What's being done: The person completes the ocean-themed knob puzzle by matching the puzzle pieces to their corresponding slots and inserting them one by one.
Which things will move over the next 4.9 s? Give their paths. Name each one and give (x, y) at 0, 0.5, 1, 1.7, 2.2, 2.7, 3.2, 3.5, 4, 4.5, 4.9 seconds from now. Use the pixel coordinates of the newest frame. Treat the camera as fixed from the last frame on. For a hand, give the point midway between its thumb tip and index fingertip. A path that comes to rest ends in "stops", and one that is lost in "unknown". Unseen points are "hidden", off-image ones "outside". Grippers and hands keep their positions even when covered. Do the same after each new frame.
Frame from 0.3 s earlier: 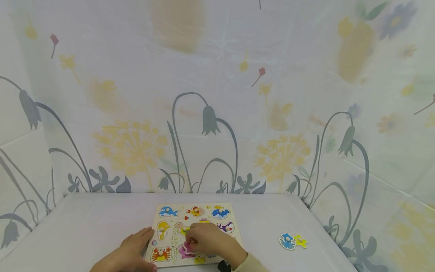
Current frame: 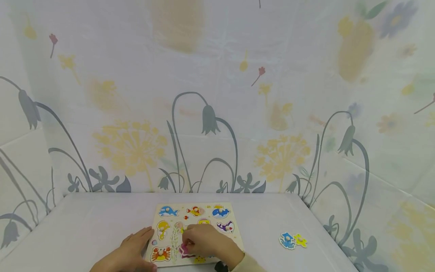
right hand: (187, 247) (185, 250) (185, 249) (193, 247) (222, 240) (249, 237) (265, 231) (272, 231) (277, 233) (283, 237) (288, 238)

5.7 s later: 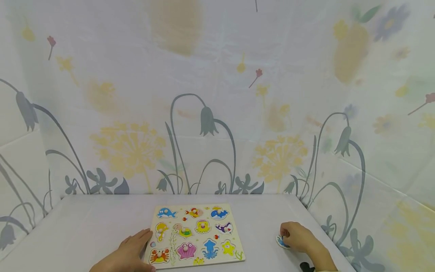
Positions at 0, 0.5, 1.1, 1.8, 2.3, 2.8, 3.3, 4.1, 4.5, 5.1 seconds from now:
blue squid puzzle piece: (283, 242) (272, 241) (257, 240) (229, 242) (215, 246) (211, 249) stops
right hand: (285, 238) (274, 237) (258, 236) (230, 237) (217, 242) (211, 245) stops

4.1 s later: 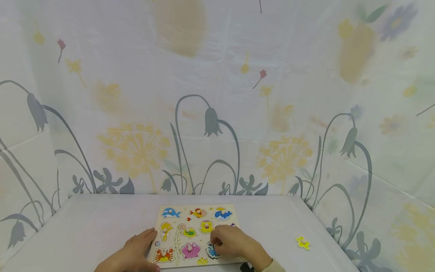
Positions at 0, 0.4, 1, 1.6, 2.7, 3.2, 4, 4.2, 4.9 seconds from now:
right hand: (216, 246) (215, 247) (214, 247) (213, 248) (213, 248) (214, 247) (252, 236) (266, 233) (288, 232)

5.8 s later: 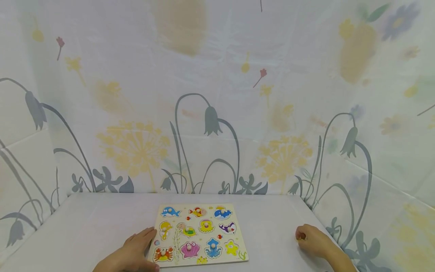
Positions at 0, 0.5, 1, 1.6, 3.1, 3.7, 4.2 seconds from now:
yellow starfish puzzle piece: hidden (300, 242) (297, 241) (271, 239) (230, 247) stops
right hand: (300, 241) (302, 242) (298, 240) (273, 237) (231, 246) stops

